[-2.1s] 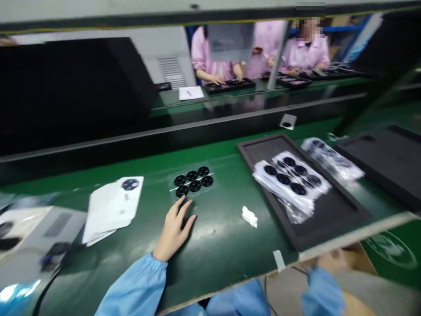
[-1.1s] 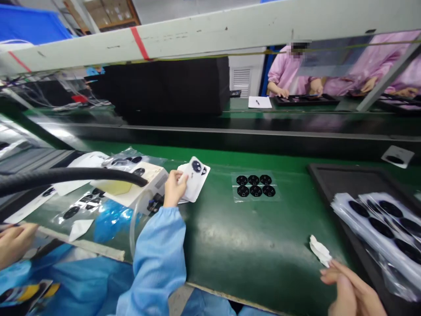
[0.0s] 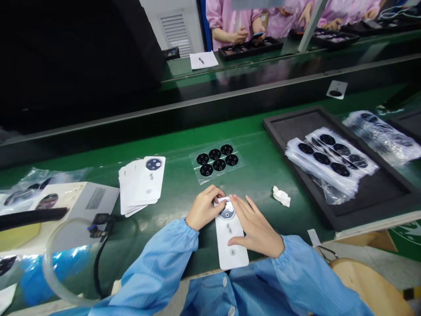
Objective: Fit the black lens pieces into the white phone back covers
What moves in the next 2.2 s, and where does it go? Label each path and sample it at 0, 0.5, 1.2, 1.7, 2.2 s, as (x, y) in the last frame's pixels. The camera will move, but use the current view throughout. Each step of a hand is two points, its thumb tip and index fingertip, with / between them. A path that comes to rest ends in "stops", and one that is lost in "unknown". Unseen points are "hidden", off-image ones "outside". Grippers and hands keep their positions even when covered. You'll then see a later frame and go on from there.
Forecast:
left hand: (223, 200)/(225, 199) (225, 199)/(228, 200) (222, 203)/(224, 207) (227, 199)/(226, 199) (225, 200)/(226, 201)

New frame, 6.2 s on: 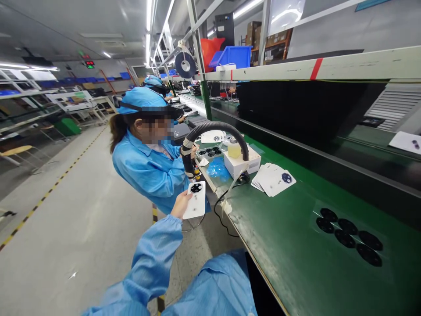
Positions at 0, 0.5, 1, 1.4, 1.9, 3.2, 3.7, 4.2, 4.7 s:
white phone back cover: (195, 200) (192, 199) (251, 243) outside (397, 244) (402, 236) (406, 234) (410, 233) (412, 234)
left hand: (194, 189)/(196, 189) (191, 187)/(192, 187) (257, 232)/(246, 212) outside (415, 213)/(372, 182) (410, 208)/(377, 184) unknown

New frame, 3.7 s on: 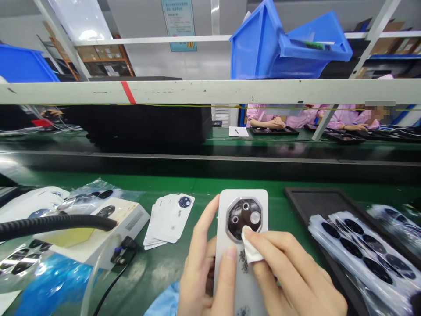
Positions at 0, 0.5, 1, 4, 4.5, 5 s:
white phone back cover: (241, 261) (240, 262) (241, 264) (251, 271) (249, 273) (247, 275)
small white wiping cloth: (253, 248) (274, 259) (285, 265) (299, 273) (263, 260) (291, 276)
right hand: (260, 249)/(245, 235) (271, 249)/(254, 247) (274, 251)/(262, 248) (285, 256)/(271, 254) (265, 257)/(250, 248) (275, 259)/(263, 265)

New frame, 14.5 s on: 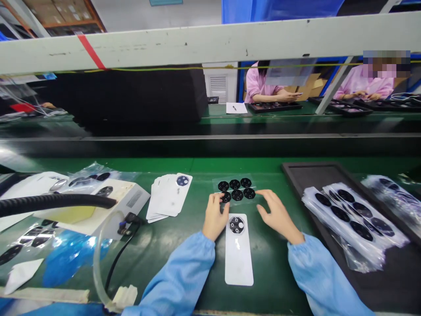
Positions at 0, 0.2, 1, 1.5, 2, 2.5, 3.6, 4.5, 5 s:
black octagonal lens piece: (226, 197) (225, 197) (227, 194) (211, 188) (211, 188) (212, 192) (236, 219) stops
left hand: (227, 206)/(226, 197) (230, 199)/(223, 193) (231, 196)/(227, 188) (209, 183)/(215, 184) (205, 184)/(211, 179) (209, 190)/(216, 186) (239, 232)/(238, 211) (240, 233)/(237, 213) (236, 232)/(239, 213)
right hand: (261, 207)/(255, 194) (243, 202)/(241, 185) (244, 204)/(243, 188) (244, 203)/(243, 189) (244, 203)/(243, 189) (244, 201)/(242, 189) (241, 248)/(241, 209) (242, 246)/(238, 216) (241, 249)/(241, 211)

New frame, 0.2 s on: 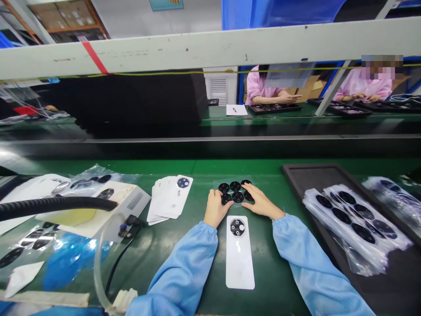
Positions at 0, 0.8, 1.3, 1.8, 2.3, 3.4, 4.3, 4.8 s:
black octagonal lens piece: (226, 198) (228, 195) (212, 189) (212, 189) (213, 193) (237, 221) stops
left hand: (230, 200)/(224, 194) (231, 197)/(227, 189) (210, 184)/(215, 185) (206, 186)/(212, 180) (210, 191)/(217, 188) (240, 233)/(239, 212) (241, 235)/(238, 214) (236, 233)/(240, 214)
right hand: (244, 203)/(241, 186) (244, 205)/(244, 189) (244, 204)/(244, 190) (244, 205)/(243, 191) (245, 202)/(242, 190) (241, 250)/(242, 210) (242, 248)/(239, 217) (242, 251)/(242, 212)

